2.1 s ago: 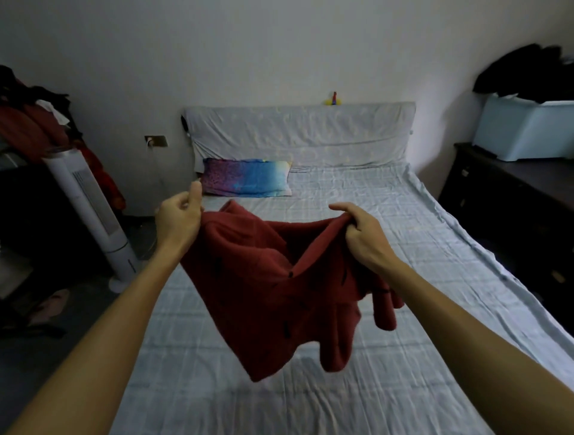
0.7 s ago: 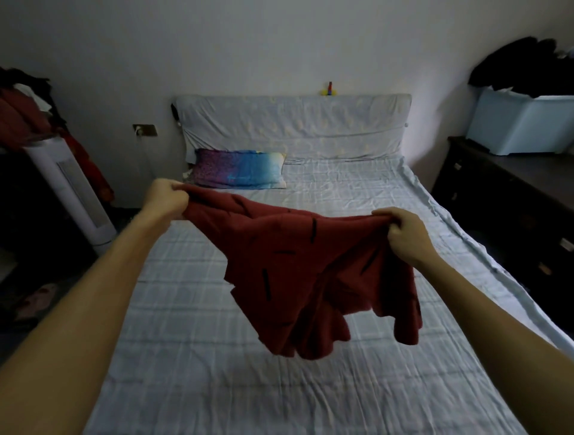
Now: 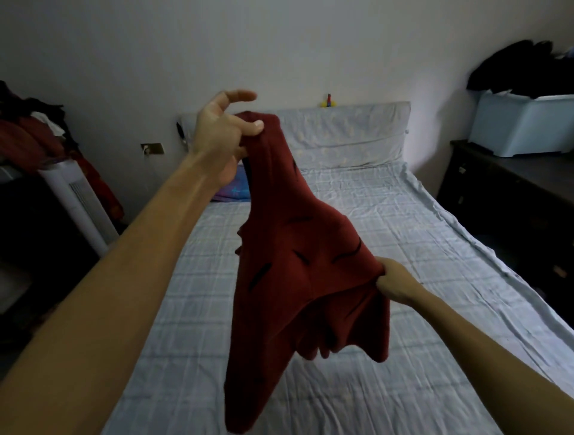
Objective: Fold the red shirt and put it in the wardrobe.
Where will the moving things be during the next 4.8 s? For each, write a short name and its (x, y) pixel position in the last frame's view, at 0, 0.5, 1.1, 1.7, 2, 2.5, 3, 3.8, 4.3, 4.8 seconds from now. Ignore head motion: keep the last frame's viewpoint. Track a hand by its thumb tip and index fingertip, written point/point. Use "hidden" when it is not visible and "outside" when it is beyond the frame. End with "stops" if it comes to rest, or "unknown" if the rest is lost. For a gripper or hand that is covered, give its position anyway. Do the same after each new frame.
red shirt with black dashes: (291, 269) (274, 270) (267, 285) (297, 258) (298, 242) (281, 182) (298, 361) (307, 421) (311, 401) (299, 399)
left hand: (258, 132)/(258, 100) (253, 133)/(258, 103) (190, 143)/(195, 120) (223, 158)/(225, 139) (242, 144)/(245, 130) (243, 101)/(245, 83) (273, 422)/(279, 409) outside (302, 376)/(286, 370) (250, 393)/(252, 397)
right hand: (384, 284)/(363, 275) (297, 298)/(291, 259) (304, 294)/(305, 287) (365, 254)/(355, 251) (362, 238)/(349, 234) (347, 188)/(341, 174) (359, 367)/(346, 357) outside/(336, 434) (336, 388)/(351, 374) (304, 381)/(305, 378)

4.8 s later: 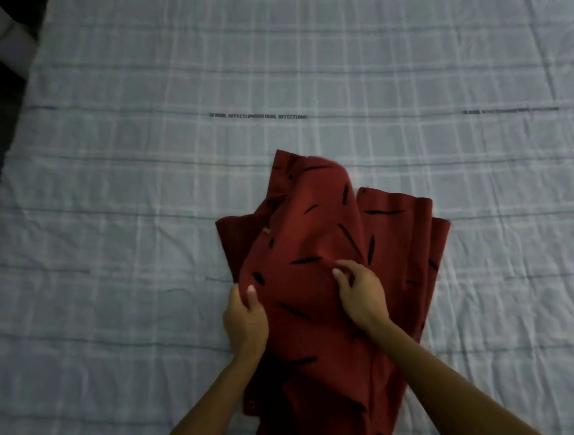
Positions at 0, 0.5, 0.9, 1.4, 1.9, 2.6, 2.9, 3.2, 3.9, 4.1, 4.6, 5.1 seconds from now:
red shirt with black dashes: (327, 296) (324, 291) (316, 298) (323, 292) (333, 256) (337, 283) (339, 296) (358, 321) (349, 339) (335, 326) (309, 316) (306, 318)
left hand: (247, 284)/(250, 285) (262, 228)/(257, 244) (214, 235)/(217, 244) (260, 227)/(254, 221) (283, 174)/(279, 170) (326, 221)/(319, 199) (366, 275)/(357, 243) (354, 286)/(340, 259) (407, 389)/(396, 333) (374, 357)/(368, 317) (314, 299)/(304, 263) (298, 321)/(302, 291)
right hand: (336, 270)/(336, 261) (341, 240)/(364, 230) (350, 239)/(349, 237) (322, 229)/(330, 228) (366, 197)/(383, 191) (396, 255)/(419, 245) (414, 280)/(421, 282) (497, 330)/(511, 325) (469, 305)/(498, 287) (386, 252)/(409, 230) (309, 292)/(312, 266) (317, 311)/(319, 284)

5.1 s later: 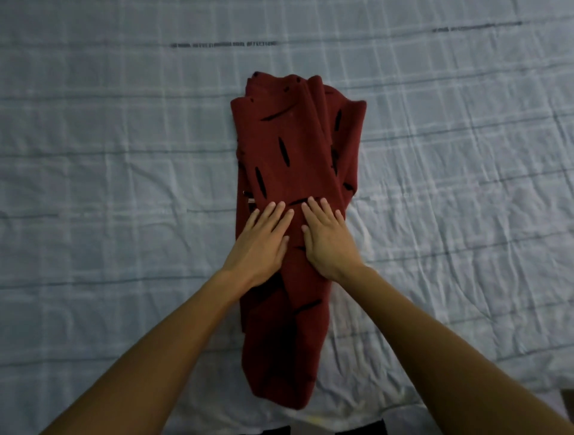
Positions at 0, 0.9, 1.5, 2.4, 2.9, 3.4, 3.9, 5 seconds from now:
red shirt with black dashes: (294, 233) (288, 230) (304, 286) (304, 243) (306, 238) (347, 393) (336, 309) (338, 261)
left hand: (287, 234)/(288, 210) (251, 334)/(279, 300) (298, 413)/(296, 364) (313, 324)/(308, 262) (298, 315)/(298, 271) outside/(334, 379) (352, 364)/(346, 293) (315, 322)/(336, 272)
right hand: (305, 225)/(304, 201) (295, 334)/(281, 297) (315, 395)/(308, 362) (323, 311)/(329, 272) (317, 314)/(317, 275) outside/(358, 421) (355, 278)/(352, 255) (349, 312)/(351, 271)

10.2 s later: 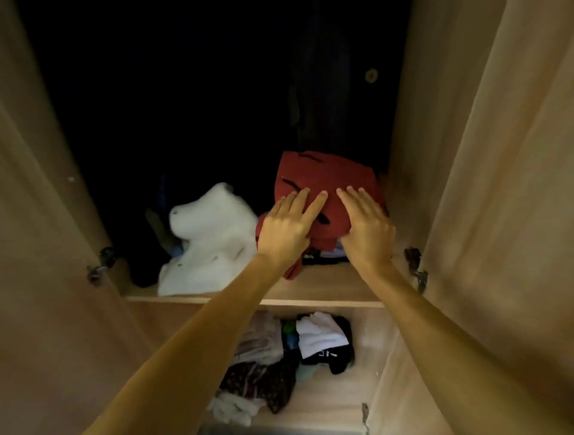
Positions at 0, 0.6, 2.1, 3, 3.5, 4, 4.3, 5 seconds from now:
red shirt with black dashes: (323, 202) (332, 253) stops
wooden wardrobe door: (45, 287) (45, 287) (45, 287) outside outside outside (37, 151) (106, 140)
left hand: (295, 232)/(317, 199) (320, 295)/(323, 260) (4, 368)/(57, 307) outside outside (104, 383)/(82, 297) (179, 314)/(154, 246) (234, 230)/(219, 182)
right hand: (344, 234)/(341, 193) (322, 272)/(332, 252) (74, 334)/(107, 302) outside outside (95, 417)/(129, 367) (158, 343)/(195, 299) (243, 243)/(254, 236)

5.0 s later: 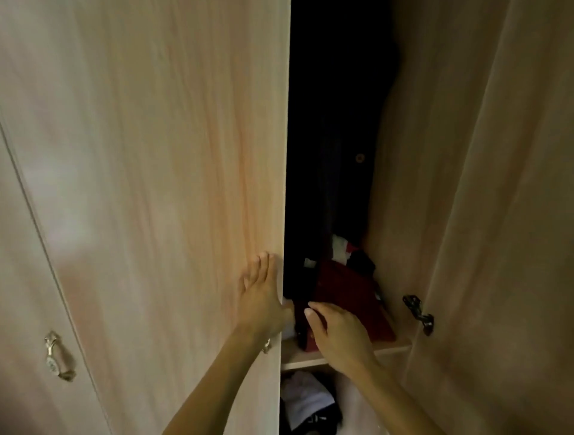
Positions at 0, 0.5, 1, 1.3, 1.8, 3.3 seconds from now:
wooden wardrobe door: (166, 215) (176, 256) stops
wooden wardrobe door: (511, 233) (511, 233) (511, 233) (503, 261) (484, 268) (379, 257)
left hand: (291, 296)/(273, 251) (403, 375)/(355, 340) outside outside outside (275, 312)/(269, 301)
right hand: (308, 308)/(308, 300) (421, 386)/(398, 360) outside outside outside (280, 307)/(298, 273)

